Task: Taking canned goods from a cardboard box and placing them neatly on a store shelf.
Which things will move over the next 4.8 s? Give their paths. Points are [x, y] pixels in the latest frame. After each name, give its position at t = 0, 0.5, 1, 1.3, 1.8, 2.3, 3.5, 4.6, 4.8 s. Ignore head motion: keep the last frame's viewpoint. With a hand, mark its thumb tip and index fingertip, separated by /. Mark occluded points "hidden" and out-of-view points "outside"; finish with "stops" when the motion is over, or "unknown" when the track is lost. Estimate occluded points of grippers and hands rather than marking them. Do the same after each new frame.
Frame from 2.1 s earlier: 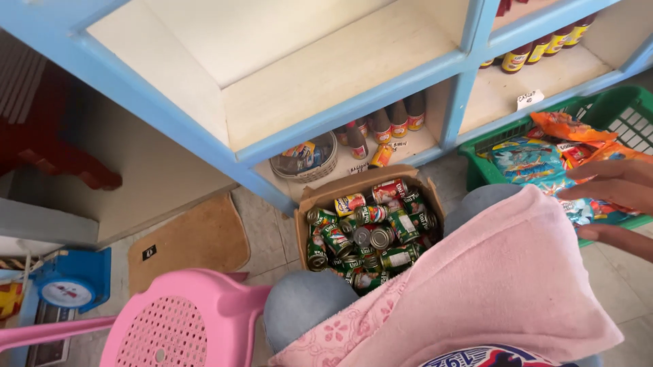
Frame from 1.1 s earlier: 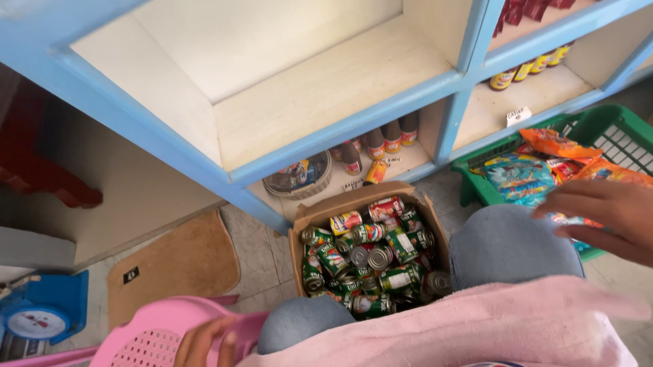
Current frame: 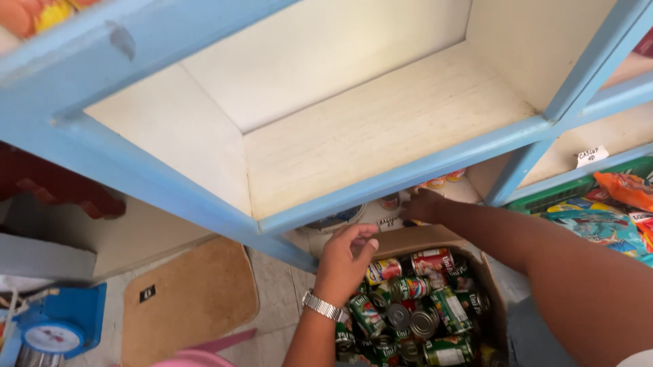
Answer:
yellow Argentina meat loaf can: [413, 218] [392, 214] [363, 240] [365, 249] [348, 227] [425, 123] outside outside outside
left hand: [376, 243]/[376, 230] [371, 246]/[367, 232] [371, 260]/[345, 223] [364, 261]/[349, 228] [356, 241]/[317, 200] [426, 189]/[351, 80] unknown
right hand: [413, 221]/[407, 220] [396, 227]/[380, 193] [376, 233]/[366, 213] [370, 251]/[352, 216] [376, 259]/[360, 233] [461, 175]/[465, 128] unknown

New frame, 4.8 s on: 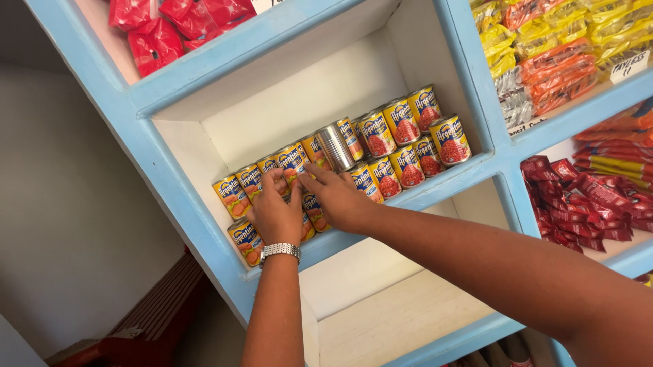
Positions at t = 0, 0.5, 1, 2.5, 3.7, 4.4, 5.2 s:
yellow Argentina corned beef can: outside outside outside outside [451, 201] [427, 148] [437, 148]
left hand: [299, 184]/[282, 174] [313, 202]/[287, 188] [378, 341]/[365, 320] outside [456, 226]/[415, 193] [434, 170]/[410, 151] [460, 195]/[427, 149]
right hand: [329, 204]/[301, 176] [337, 215]/[309, 191] [398, 354]/[369, 325] outside [457, 233]/[468, 200] [443, 191]/[442, 158] [444, 199]/[452, 160]

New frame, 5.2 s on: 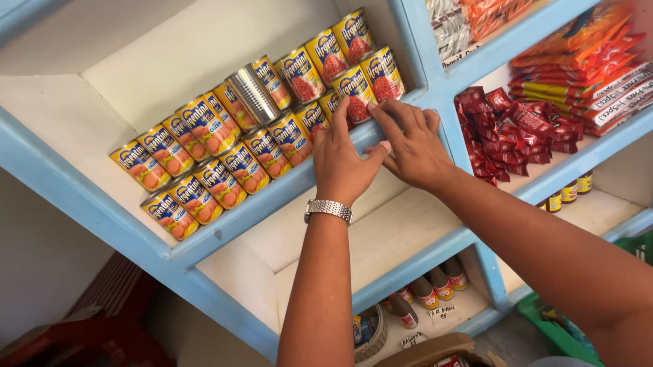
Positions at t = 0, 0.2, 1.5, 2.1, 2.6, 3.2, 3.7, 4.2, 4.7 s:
yellow Argentina corned beef can: [356, 95] [392, 100] stops
red Uni-Pak can: [428, 363] [428, 363] [428, 363] [426, 361] [430, 359] [435, 358] [433, 362] [430, 363] [390, 319]
left hand: [385, 147]/[345, 97] [381, 152]/[343, 99] outside/[400, 352] outside/[413, 358] outside/[430, 365] outside/[420, 346] outside/[422, 358] outside/[420, 355] [413, 330]/[392, 315]
right hand: [371, 152]/[375, 106] [371, 155]/[374, 112] [452, 351]/[448, 350] [449, 356]/[438, 356] [448, 355]/[441, 357] [442, 357]/[433, 353] [435, 358]/[419, 348] [432, 354]/[415, 340] [404, 324]/[397, 313]

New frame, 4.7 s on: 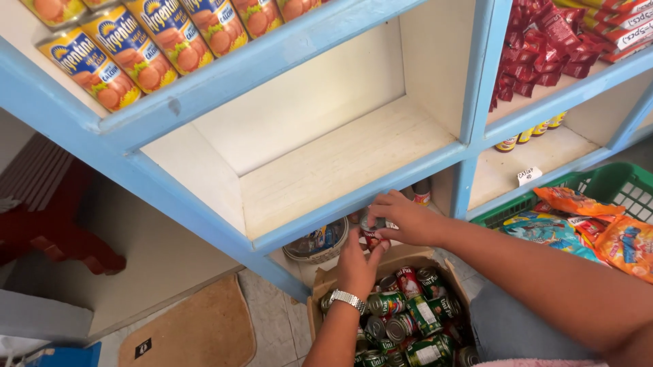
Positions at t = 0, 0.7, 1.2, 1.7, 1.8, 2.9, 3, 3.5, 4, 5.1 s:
red Uni-Pak can: [372, 230] [372, 184] [399, 149] [408, 137] [408, 137] [422, 112] [426, 108] [422, 96] [413, 85] [402, 92]
left hand: [388, 243]/[366, 229] [379, 203]/[353, 179] [405, 163]/[388, 142] [398, 159]/[390, 134] [396, 160]/[392, 138] [411, 155]/[409, 121] [418, 151]/[416, 119] [412, 140]/[414, 114] [413, 135]/[412, 108] [388, 133]/[395, 118]
right hand: [379, 237]/[374, 227] [384, 200]/[384, 192] [418, 173]/[406, 151] [425, 166]/[414, 135] [422, 167]/[412, 141] [428, 150]/[420, 123] [431, 148]/[421, 124] [426, 137]/[416, 112] [412, 118]/[413, 97] [416, 130]/[411, 121]

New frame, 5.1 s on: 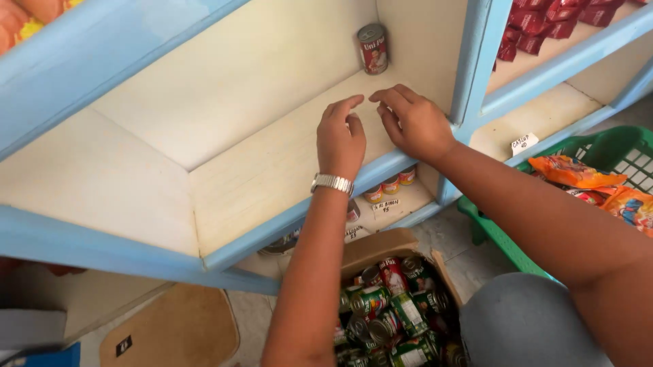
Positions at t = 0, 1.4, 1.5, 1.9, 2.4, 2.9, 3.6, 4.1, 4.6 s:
red Uni-Pak can: [392, 275] [392, 275] [392, 275] [392, 275] [386, 256] [385, 250] [386, 258] [377, 266] [374, 268]
left hand: [349, 112]/[357, 91] [365, 271]/[368, 261] [365, 273]/[372, 254] [375, 285]/[375, 258] [378, 283]/[371, 239] [376, 279]/[377, 236] [371, 261]/[370, 257] [365, 262]/[356, 258] [362, 260]/[347, 255]
right hand: [382, 108]/[376, 96] [338, 246]/[329, 240] [362, 248]/[362, 244] [407, 252]/[414, 259] [400, 270]/[401, 265] [391, 265]/[399, 264] [401, 266]/[392, 248] [394, 265]/[379, 256] [390, 266]/[381, 265]

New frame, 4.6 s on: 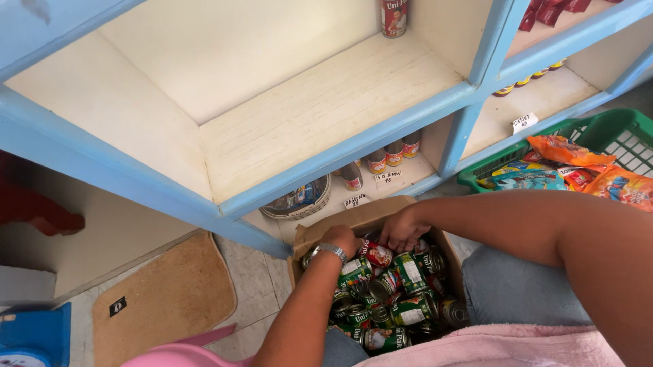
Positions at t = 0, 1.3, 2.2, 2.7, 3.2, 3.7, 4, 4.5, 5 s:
red Uni-Pak can: [374, 253] [376, 191] [421, 81] [417, 69] [402, 47] [390, 29] [385, 26] [384, 23] [377, 20]
left hand: [363, 244]/[348, 239] [358, 192]/[347, 194] [404, 86]/[404, 77] [408, 72]/[406, 66] [388, 61]/[391, 48] [374, 83]/[372, 37] [374, 84]/[376, 42] [378, 85]/[378, 47] [370, 81]/[374, 45]
right hand: [390, 250]/[381, 250] [386, 195]/[374, 177] [426, 114]/[421, 87] [422, 102]/[418, 76] [409, 103]/[396, 70] [394, 90]/[385, 60] [387, 85]/[382, 56] [389, 83]/[382, 52] [397, 83]/[388, 52]

